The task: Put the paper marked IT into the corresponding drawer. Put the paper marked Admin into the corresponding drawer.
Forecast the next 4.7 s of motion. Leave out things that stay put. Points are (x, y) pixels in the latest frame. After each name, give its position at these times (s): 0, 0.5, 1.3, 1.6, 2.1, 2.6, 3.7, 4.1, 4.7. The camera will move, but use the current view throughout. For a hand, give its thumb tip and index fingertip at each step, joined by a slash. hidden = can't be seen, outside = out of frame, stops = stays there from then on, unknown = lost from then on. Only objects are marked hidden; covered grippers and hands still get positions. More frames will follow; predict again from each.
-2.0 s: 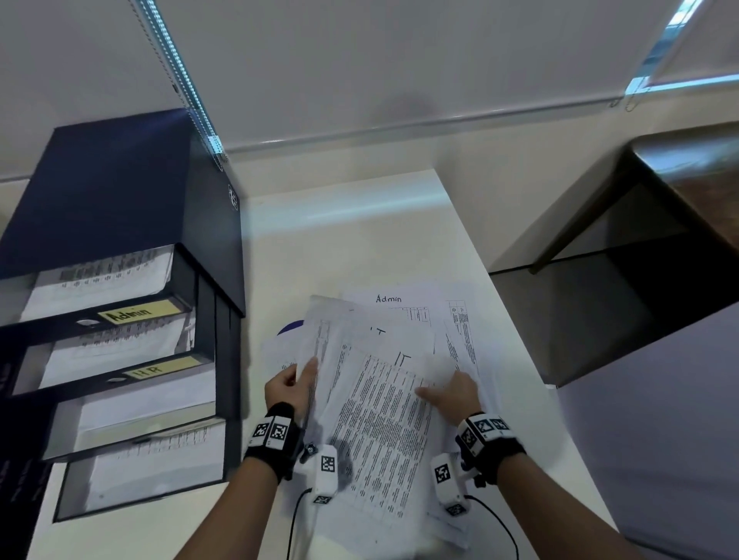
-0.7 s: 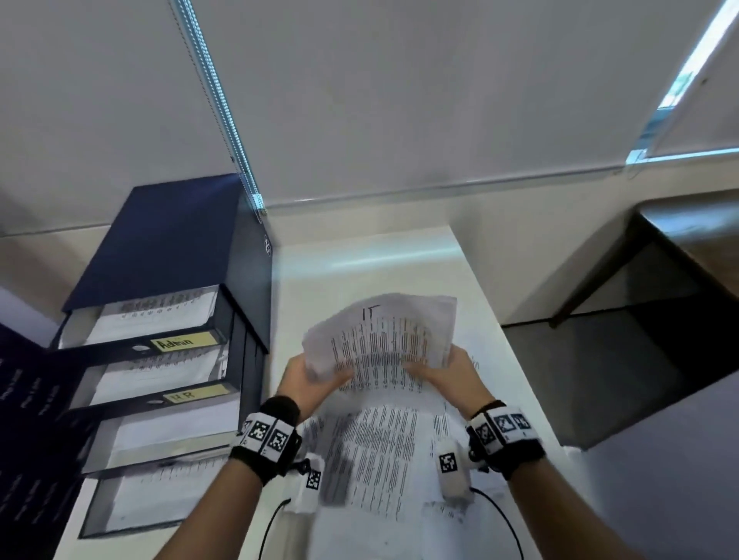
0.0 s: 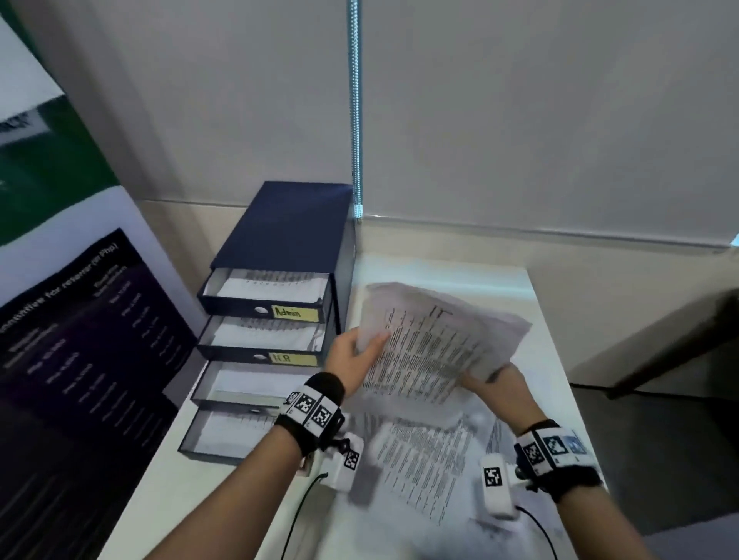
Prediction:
papers marked IT: (433, 352) (242, 452) (219, 470) (231, 450) (254, 434) stops
papers marked Admin: (433, 437) (433, 437) (433, 437) (433, 437) (433, 437) (423, 448) (521, 420) (445, 457) (483, 431)
left hand: (386, 332)/(384, 343) (197, 394)/(210, 351) (174, 471)/(188, 452) (193, 459)/(196, 456) (224, 438)/(220, 437) (381, 430)/(370, 405) (390, 416)/(374, 396) (421, 417)/(398, 395) (456, 428)/(442, 395)
right hand: (459, 377)/(467, 366) (300, 421)/(291, 385) (263, 472)/(264, 461) (273, 474)/(274, 462) (384, 442)/(384, 442) (444, 459)/(472, 447) (550, 423)/(554, 433) (470, 452)/(477, 463) (503, 442)/(516, 446)

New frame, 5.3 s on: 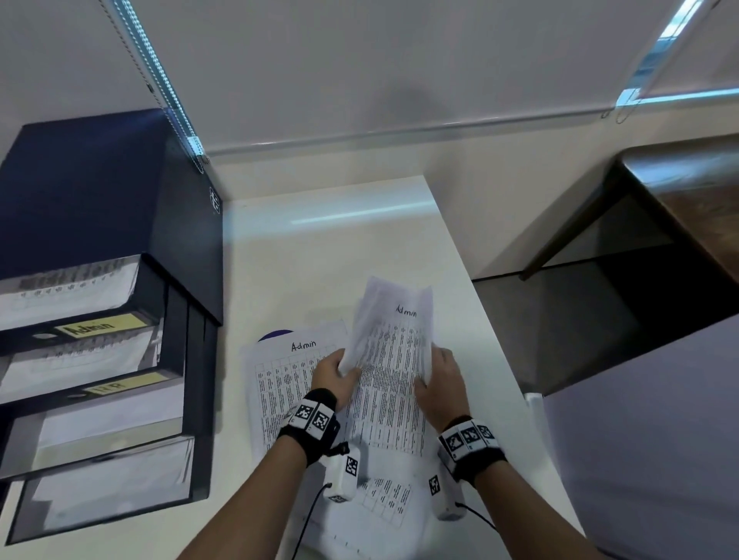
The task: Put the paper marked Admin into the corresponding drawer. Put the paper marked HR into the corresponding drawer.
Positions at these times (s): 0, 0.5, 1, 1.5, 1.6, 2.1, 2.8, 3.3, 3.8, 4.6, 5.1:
papers marked Admin: (390, 375) (377, 316) (259, 347) (20, 415) (3, 398) outside (75, 295) (61, 294) stops
papers marked HR: (381, 506) (381, 506) (381, 506) (381, 506) (381, 506) (381, 506) (310, 486) (282, 477) (302, 456) (315, 434) (355, 455)
left hand: (359, 368)/(360, 356) (324, 334)/(320, 316) (172, 327)/(148, 299) outside outside outside outside/(2, 324) (115, 301)/(126, 296) (316, 401)/(307, 385) (321, 402)/(300, 382) (288, 401)/(276, 395)
right hand: (417, 378)/(427, 344) (411, 332)/(425, 319) (304, 317)/(324, 264) (33, 380)/(33, 351) (24, 359)/(39, 333) (47, 365)/(42, 343) (80, 298)/(100, 305) (371, 411)/(406, 395) (383, 449)/(424, 399) (388, 397)/(411, 384) (444, 398)/(445, 398)

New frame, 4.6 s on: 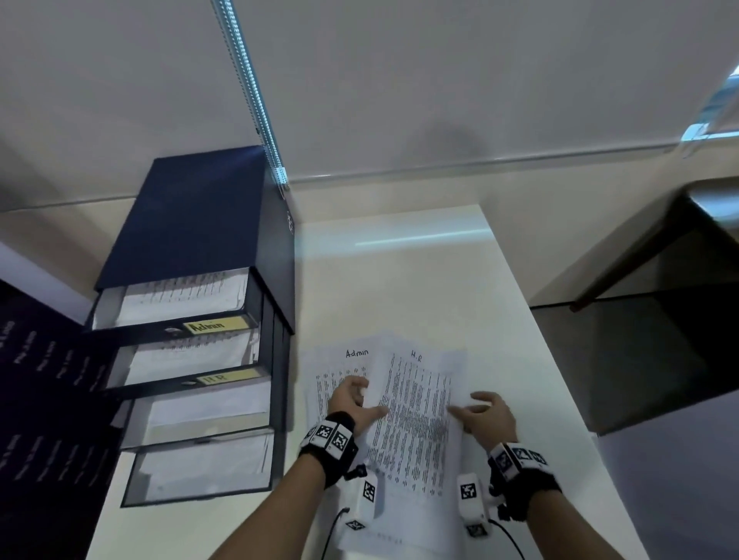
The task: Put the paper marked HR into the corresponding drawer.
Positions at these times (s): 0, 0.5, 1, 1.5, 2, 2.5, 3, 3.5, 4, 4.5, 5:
papers marked HR: (413, 427) (448, 442) (427, 456) (446, 467) (482, 451) (436, 461) (415, 343) (368, 357) (167, 470) (145, 414) (163, 368)
papers marked HR: hidden hidden hidden (350, 364) (351, 382) stops
left hand: (387, 411)/(366, 391) (355, 407)/(343, 402) (353, 393)/(338, 411) (344, 406)/(328, 380) (368, 416)/(344, 397) (412, 447)/(394, 426) (369, 351)/(359, 337) (317, 366)/(317, 366) (93, 432)/(103, 405) (70, 446)/(68, 423) (98, 387)/(105, 373)
right hand: (449, 413)/(470, 403) (505, 419)/(505, 420) (482, 437)/(501, 449) (499, 444)/(489, 423) (553, 434)/(548, 444) (477, 448)/(486, 434) (459, 369)/(453, 349) (423, 373)/(420, 371) (216, 455)/(193, 419) (208, 389)/(200, 371) (221, 359)/(228, 353)

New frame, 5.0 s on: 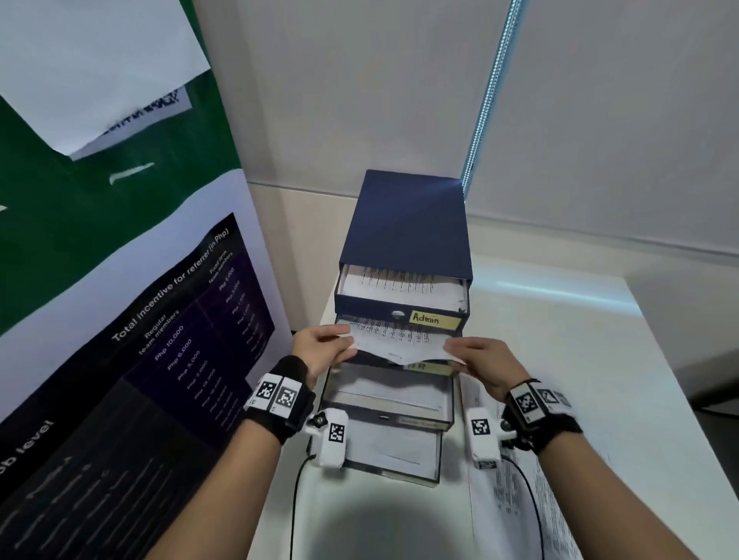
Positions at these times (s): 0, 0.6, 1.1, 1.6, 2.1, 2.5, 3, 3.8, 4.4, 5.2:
papers marked HR: (514, 491) (514, 491) (514, 491) (608, 483) (620, 483) (628, 466) (662, 378) (428, 432) (397, 370) (417, 344)
papers marked Admin: hidden hidden hidden hidden (577, 436) (625, 468) stops
left hand: (349, 342)/(350, 333) (370, 333)/(356, 342) (510, 435)/(502, 421) (503, 442)/(494, 428) (505, 424)/(473, 400) (549, 415)/(524, 401) (605, 386)/(589, 372) (382, 391)/(351, 363) (347, 369)/(347, 367) (398, 343)/(388, 343)
right hand: (447, 350)/(447, 347) (439, 350)/(437, 356) (609, 527)/(658, 523) (645, 494)/(662, 524) (643, 478)/(651, 492) (649, 464)/(650, 468) (689, 414)/(686, 394) (480, 426)/(463, 402) (443, 416)/(437, 407) (578, 451)/(594, 444)

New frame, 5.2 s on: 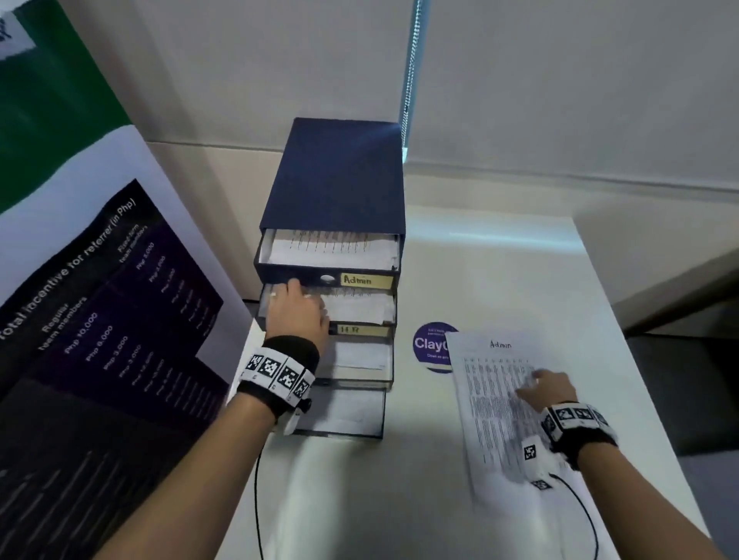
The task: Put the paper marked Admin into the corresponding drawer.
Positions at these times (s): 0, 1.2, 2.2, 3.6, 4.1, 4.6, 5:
papers marked HR: (352, 306) (335, 305) stops
papers marked Admin: (502, 416) (517, 403) (533, 402) (533, 312) (461, 319) (322, 322) (324, 284)
left hand: (326, 309)/(318, 309) (458, 401)/(441, 387) (451, 367)/(449, 389) (492, 314)/(482, 308) (407, 313)/(396, 302) (251, 291)/(240, 274) (263, 283)/(268, 276)
right hand: (515, 392)/(531, 383) (603, 412)/(599, 416) (575, 422)/(596, 436) (550, 329)/(557, 337) (507, 329)/(507, 313) (389, 313)/(378, 288) (374, 307)/(376, 281)

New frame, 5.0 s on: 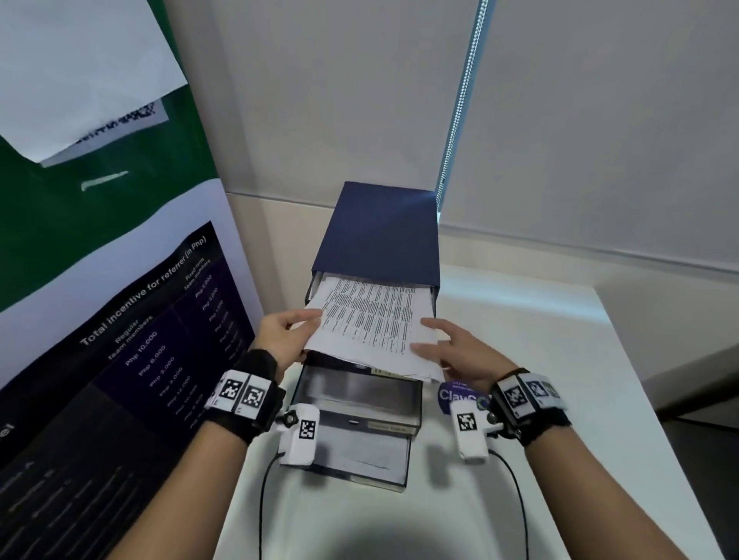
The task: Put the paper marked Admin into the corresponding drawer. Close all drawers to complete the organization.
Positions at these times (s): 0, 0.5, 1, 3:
papers marked Admin: (372, 323) (377, 295) (375, 296) hidden
blue drawer labeled Admin: (369, 319) (369, 319) (369, 319) (374, 288)
blue drawer labeled HR: (363, 366) (363, 366) (363, 366) (374, 303)
blue drawer labeled Task List: (356, 421) (356, 421) (356, 421) (376, 313)
blue drawer for IT papers: (350, 476) (350, 476) (350, 476) (381, 328)
left hand: (317, 318)/(323, 312) (345, 293)/(338, 288) (351, 290)/(346, 297) (339, 295)/(354, 316)
right hand: (414, 348)/(416, 326) (417, 298)/(420, 293) (404, 299)/(412, 302) (418, 296)/(402, 256)

